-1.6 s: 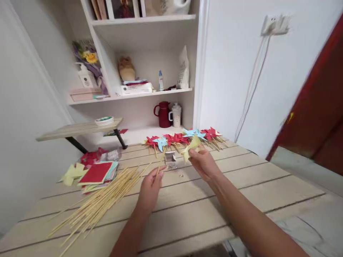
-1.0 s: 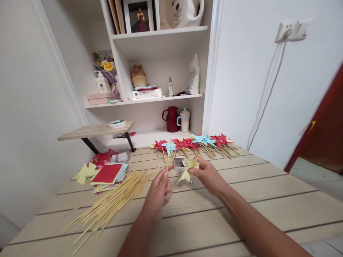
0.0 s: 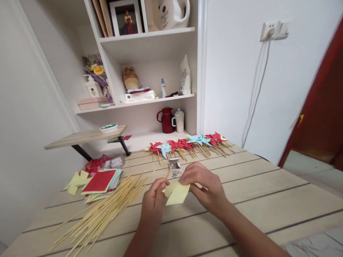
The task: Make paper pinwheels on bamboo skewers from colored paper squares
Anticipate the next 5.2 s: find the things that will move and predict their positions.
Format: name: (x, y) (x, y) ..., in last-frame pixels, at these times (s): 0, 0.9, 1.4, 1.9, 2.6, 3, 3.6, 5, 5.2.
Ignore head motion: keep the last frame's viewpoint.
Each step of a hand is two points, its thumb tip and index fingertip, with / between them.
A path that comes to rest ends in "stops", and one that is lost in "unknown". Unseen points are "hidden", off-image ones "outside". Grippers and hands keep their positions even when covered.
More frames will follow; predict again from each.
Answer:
yellow paper pinwheel: (177, 192) (182, 186) (182, 187) (183, 185) (183, 186) (181, 189) stops
bamboo skewer: (166, 182) (172, 187) stops
left hand: (166, 183)/(170, 187) (173, 188)/(177, 191) (172, 189)/(177, 187) (172, 190)/(178, 187) (172, 190)/(177, 187) (166, 195)/(172, 189) (162, 199)/(169, 191) (165, 197)/(170, 188) (164, 196)/(169, 187)
right hand: (186, 180)/(181, 186) (189, 176)/(185, 180) (190, 177)/(185, 181) (189, 177)/(185, 180) (189, 177)/(186, 180) (187, 179)/(184, 183) (190, 180)/(189, 184) (191, 180)/(185, 181) (190, 182)/(186, 176)

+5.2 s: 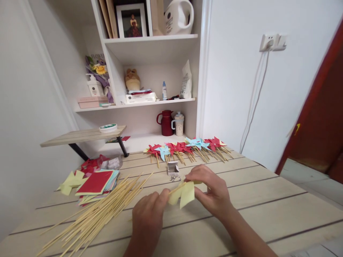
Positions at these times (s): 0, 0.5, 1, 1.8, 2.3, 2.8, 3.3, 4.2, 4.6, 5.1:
yellow paper pinwheel: (183, 193) (145, 165) (140, 166) (139, 163) (141, 155) (140, 155) (197, 125) (202, 137) (201, 141) (201, 141)
bamboo skewer: (172, 192) (149, 194) (152, 204) (153, 193) (156, 187) (156, 184) (205, 148) (213, 150) (212, 151) hidden
left hand: (162, 200)/(168, 191) (149, 182)/(154, 183) (149, 183)/(150, 181) (150, 182)/(154, 181) (156, 184)/(160, 184) (157, 183)/(160, 182) (154, 182)/(159, 186) (176, 203)/(176, 214) (178, 206)/(177, 214) (177, 208)/(179, 217)
right hand: (190, 186)/(186, 180) (193, 166)/(190, 159) (158, 207)/(158, 211) (161, 214)/(164, 219) (162, 206)/(165, 211) (165, 203)/(168, 211) (210, 159)/(209, 165) (217, 161)/(219, 158) (217, 154)/(221, 158) (184, 165)/(184, 172)

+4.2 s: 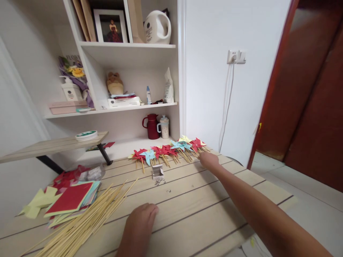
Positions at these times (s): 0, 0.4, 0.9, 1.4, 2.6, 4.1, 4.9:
red paper square: (70, 198) (70, 198) (70, 198) (70, 198) (70, 198) (73, 200) (59, 176)
left hand: (159, 208)/(159, 219) (161, 211)/(160, 220) (160, 213)/(162, 222) (129, 198)/(134, 201) (81, 209)/(85, 195) (76, 207)/(83, 197) (56, 179)/(69, 174)
right hand: (198, 161)/(200, 158) (198, 155)/(202, 158) (167, 168)/(168, 175) (171, 171)/(172, 176) (169, 174)/(169, 181) (165, 179)/(170, 187) (166, 172)/(165, 178)

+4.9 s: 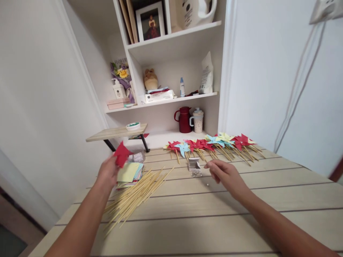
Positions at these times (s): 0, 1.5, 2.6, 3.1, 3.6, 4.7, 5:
red paper square: (122, 153) (198, 173) (197, 177) (199, 175) (204, 157) (191, 175) (193, 175)
left hand: (118, 156)/(124, 154) (173, 164)/(188, 169) (185, 173)/(184, 173) (184, 172)/(183, 171) (170, 164)/(184, 170) (185, 173)/(184, 170) (177, 168)/(183, 172)
right hand: (207, 164)/(206, 170) (203, 165)/(203, 168) (210, 159)/(202, 170) (203, 170)/(205, 174) (210, 165)/(210, 164) (201, 171)/(201, 162) (203, 169)/(203, 160)

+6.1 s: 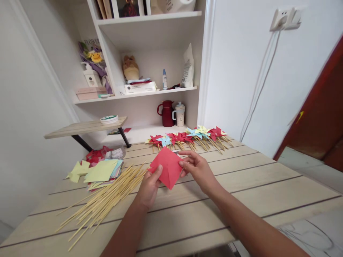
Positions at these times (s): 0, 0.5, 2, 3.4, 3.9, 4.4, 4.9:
left hand: (163, 165)/(169, 163) (157, 161)/(162, 159) (168, 168)/(174, 170) (159, 162)/(164, 160) (159, 162)/(165, 159) (159, 162)/(165, 159) (164, 164)/(171, 165)
right hand: (179, 161)/(178, 154) (179, 167)/(175, 156) (174, 169)/(178, 173) (172, 174)/(172, 174) (172, 177)/(168, 171) (172, 175)/(170, 175) (174, 168)/(175, 173)

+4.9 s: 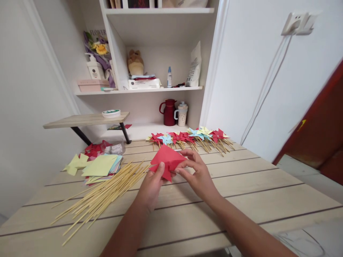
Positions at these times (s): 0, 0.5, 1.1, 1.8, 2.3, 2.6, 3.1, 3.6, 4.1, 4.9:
red paper square: (167, 161) (169, 158) (168, 161) (172, 173) (179, 159) (178, 160) (176, 164) (177, 164) (177, 164) (173, 167)
left hand: (166, 162)/(173, 164) (171, 166)/(175, 166) (173, 168)/(174, 167) (168, 176)/(175, 173) (173, 168)/(169, 159) (174, 167)/(177, 166) (173, 167)/(174, 169) (173, 167)/(174, 169) (174, 168)/(174, 169) (167, 164)/(167, 169)
right hand: (176, 167)/(177, 172) (176, 167)/(178, 171) (175, 169)/(177, 172) (176, 170)/(175, 165) (181, 164)/(181, 162) (181, 165)/(180, 163) (178, 167)/(177, 165) (179, 166)/(178, 164) (179, 166)/(179, 165) (181, 161)/(177, 161)

